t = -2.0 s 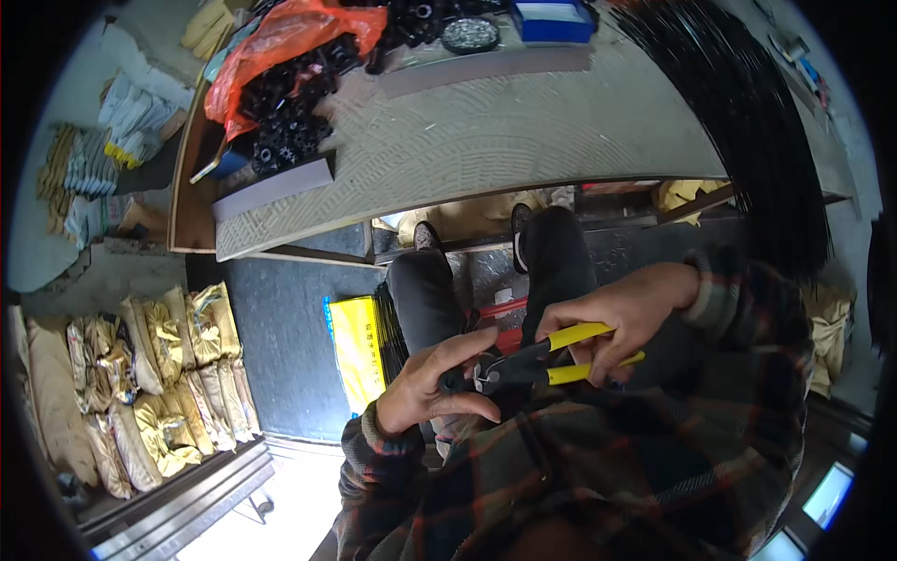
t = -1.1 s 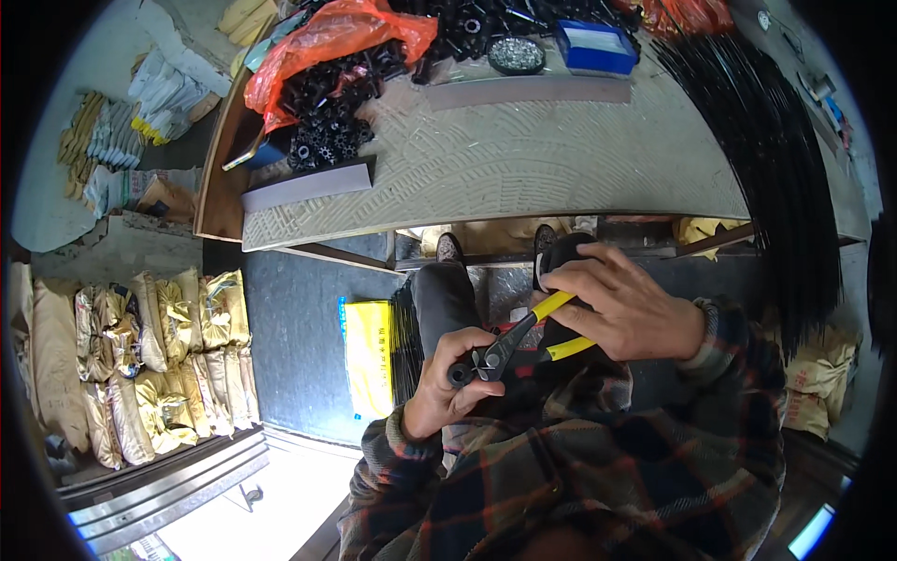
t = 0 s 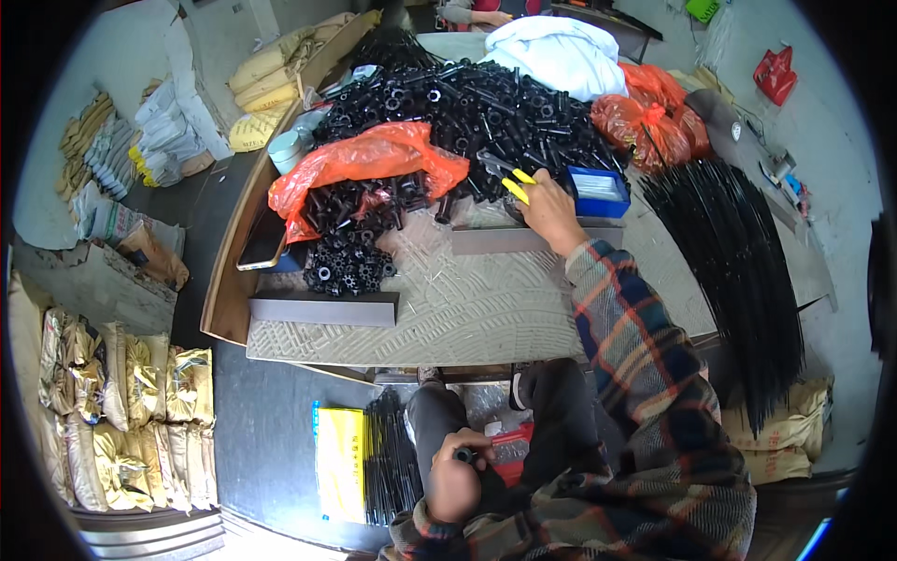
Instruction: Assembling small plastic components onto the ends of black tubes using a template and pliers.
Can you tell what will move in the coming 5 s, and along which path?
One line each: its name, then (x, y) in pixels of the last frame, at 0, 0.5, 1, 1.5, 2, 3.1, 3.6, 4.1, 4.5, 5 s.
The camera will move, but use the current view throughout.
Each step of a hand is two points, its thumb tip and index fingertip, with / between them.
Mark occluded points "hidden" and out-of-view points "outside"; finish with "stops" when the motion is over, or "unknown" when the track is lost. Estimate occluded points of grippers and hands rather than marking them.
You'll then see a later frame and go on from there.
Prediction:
yellow-handled pliers: (510, 177) (522, 170) (543, 376) (546, 423) (493, 456) (523, 428) (528, 423) (515, 427) (532, 431) (539, 445)
black plastic hub with attached ribs: (465, 456) (459, 456) (480, 458) (488, 494) hidden (473, 490) (475, 486) (472, 487) (463, 489) (461, 488)
left hand: (463, 470)/(485, 444) (456, 467)/(478, 443) (465, 472)/(498, 436) (480, 515)/(499, 469) (476, 516)/(501, 461) (467, 509)/(483, 463) (468, 504)/(485, 460) (467, 508)/(480, 459) (459, 509)/(472, 459) (454, 510)/(481, 461)
right hand: (520, 204)/(526, 194) (531, 195)/(534, 186) (508, 455)/(508, 444) (507, 490)/(510, 482) (511, 475)/(516, 467) (488, 491)/(492, 472) (488, 488)/(492, 469) (483, 487)/(490, 470) (478, 488)/(479, 476) (559, 444)/(548, 437)

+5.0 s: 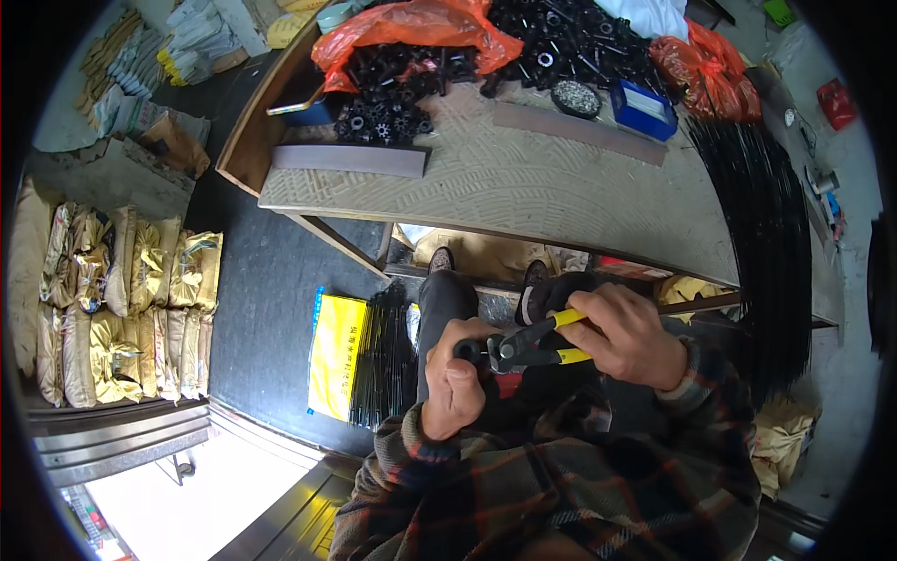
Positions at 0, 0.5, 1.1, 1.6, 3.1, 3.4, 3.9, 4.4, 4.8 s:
yellow-handled pliers: (552, 339) (569, 319) (550, 322) (592, 353) (658, 199) stops
black plastic hub with attached ribs: (468, 352) (470, 349) (467, 339) (497, 364) hidden hidden hidden hidden hidden
bunch of black umbrella ribs: hidden hidden hidden hidden (716, 198) (715, 216) (821, 178) (816, 110) (731, 73)
left hand: (457, 369)/(493, 332) (458, 365)/(488, 314) (457, 354)/(484, 310) (492, 378)/(519, 341) (497, 350)/(493, 340) (498, 345)/(494, 338) (496, 342)/(494, 335) (487, 341)/(492, 323) (541, 331)/(543, 315)
right hand: (578, 334)/(570, 321) (594, 309)/(591, 282) (579, 328)/(567, 313) (607, 373)/(592, 355) (709, 261)/(734, 255) (707, 295)/(729, 281) (826, 230)/(829, 253) (809, 128)/(806, 127) (729, 145)/(735, 146)

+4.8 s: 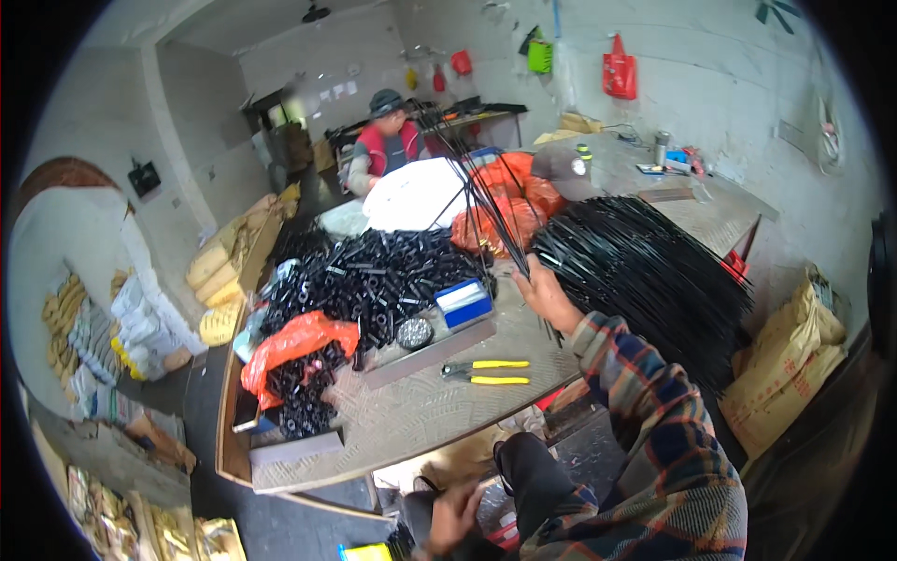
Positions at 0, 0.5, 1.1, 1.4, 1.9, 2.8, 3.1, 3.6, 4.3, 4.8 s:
bunch of black umbrella ribs: (491, 217) (421, 318) (391, 349) (393, 357) (406, 352) (395, 356) (389, 357) (395, 358) (383, 360) (412, 353)
single black umbrella rib: hidden hidden hidden hidden hidden hidden hidden hidden (559, 330) (529, 338)
left hand: (484, 497)/(480, 485) (369, 281)/(433, 291) (385, 332)/(404, 321) (402, 347)/(413, 339) (390, 343)/(404, 343) (398, 348)/(409, 335) (406, 362)/(407, 334) (416, 360)/(422, 337) (410, 364)/(403, 343) (443, 353)/(435, 330)
right hand: (518, 276)/(525, 270) (462, 418)/(450, 405) (440, 435)/(429, 422) (422, 389)/(414, 384) (428, 365)/(434, 355) (439, 415)/(441, 398) (426, 398)/(423, 400) (439, 385)/(429, 388) (529, 254)/(527, 259) (482, 394)/(470, 386)

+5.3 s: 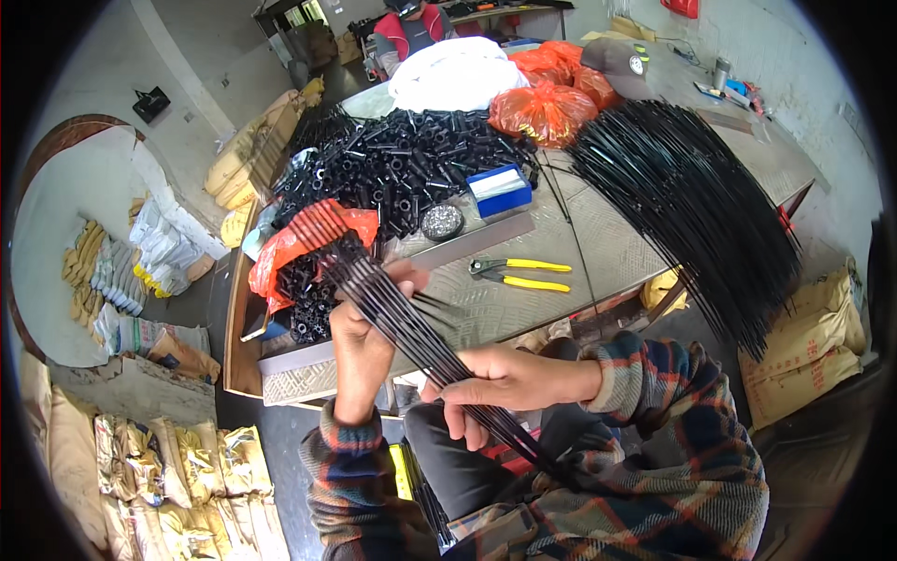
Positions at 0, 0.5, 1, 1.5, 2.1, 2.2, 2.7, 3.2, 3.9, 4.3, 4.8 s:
bunch of black umbrella ribs: (413, 334) (422, 297) (431, 330) (449, 313) (447, 314) stops
thin metal wire: hidden hidden hidden hidden hidden (484, 182) (438, 238) stops
left hand: (403, 296)/(399, 272) (412, 244)/(421, 224) (460, 390)/(450, 322) (472, 360)/(462, 311) (446, 348)/(459, 310) (443, 347)/(455, 308) (450, 350)/(449, 309) (442, 347)/(454, 308) (447, 351)/(462, 307) (465, 364)/(454, 312) (451, 358)/(456, 313)
right hand: (450, 394)/(430, 401) (459, 382)/(444, 381) (463, 399)/(452, 400) (630, 280)/(603, 280) (506, 180)/(506, 180) (494, 176)/(495, 175) (454, 237)/(453, 237) stops

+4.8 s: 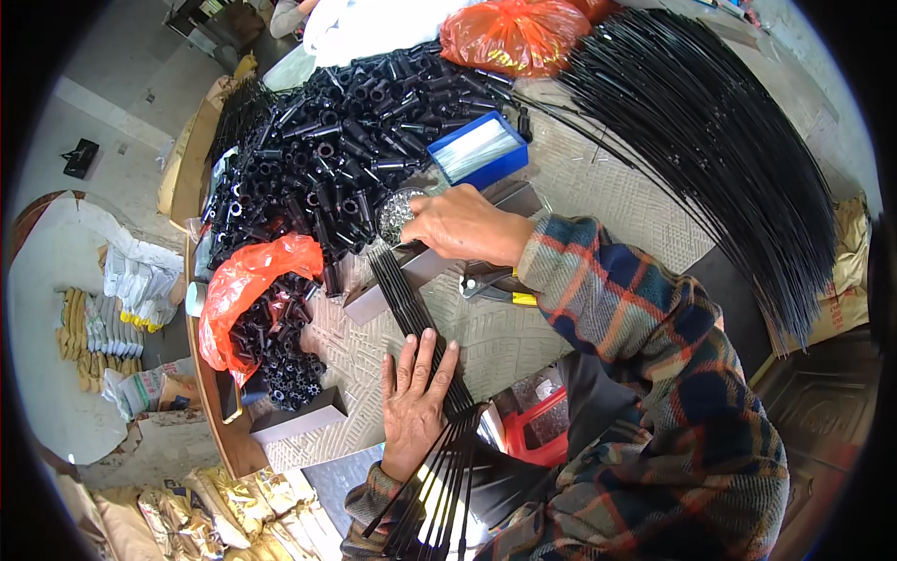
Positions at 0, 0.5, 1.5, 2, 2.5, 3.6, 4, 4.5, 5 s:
left hand: (458, 398)/(451, 346) (485, 412)/(447, 349) (482, 406)/(443, 346) (475, 413)/(433, 348) (478, 407)/(436, 345) (452, 397)/(450, 349) (485, 406)/(452, 350) (483, 406)/(454, 352) (487, 413)/(453, 355)
right hand: (424, 235)/(418, 240) (423, 234)/(419, 241) (417, 239)/(411, 242) (403, 244)/(406, 244) (409, 241)/(403, 242) (422, 234)/(421, 231) (418, 236)/(417, 233) (412, 238)/(407, 229) (479, 144)/(479, 141)

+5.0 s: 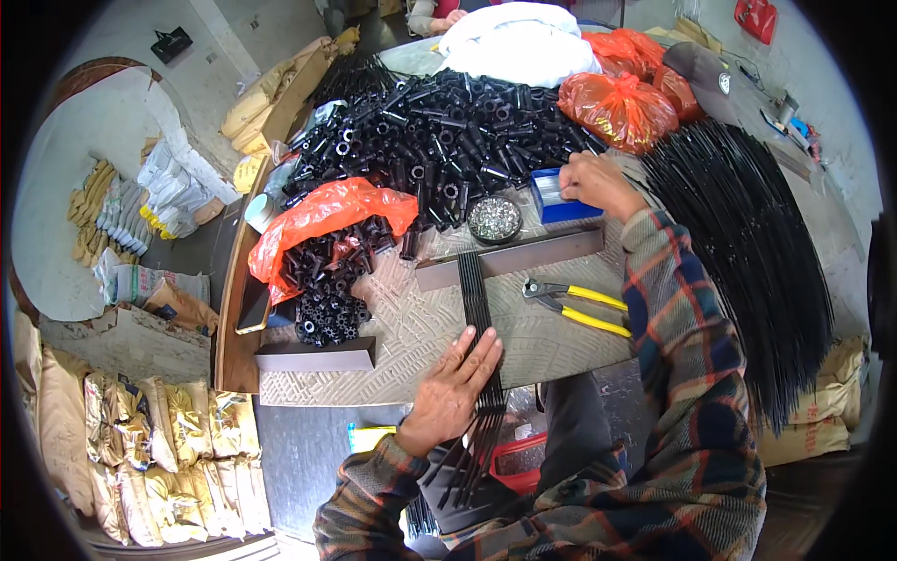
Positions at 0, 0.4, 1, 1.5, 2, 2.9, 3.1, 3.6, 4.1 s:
thin metal wire: hidden (520, 192) (476, 252) (471, 252) (468, 252) (463, 251) (462, 251) (455, 247) (455, 240)
right hand: (569, 186)/(570, 184) (544, 185)/(545, 187) (500, 243)/(499, 247) (498, 242)/(499, 247) (502, 243)/(498, 247) (492, 243)/(495, 246) (491, 244)/(496, 247) (485, 243)/(485, 240) (530, 195)/(526, 194)

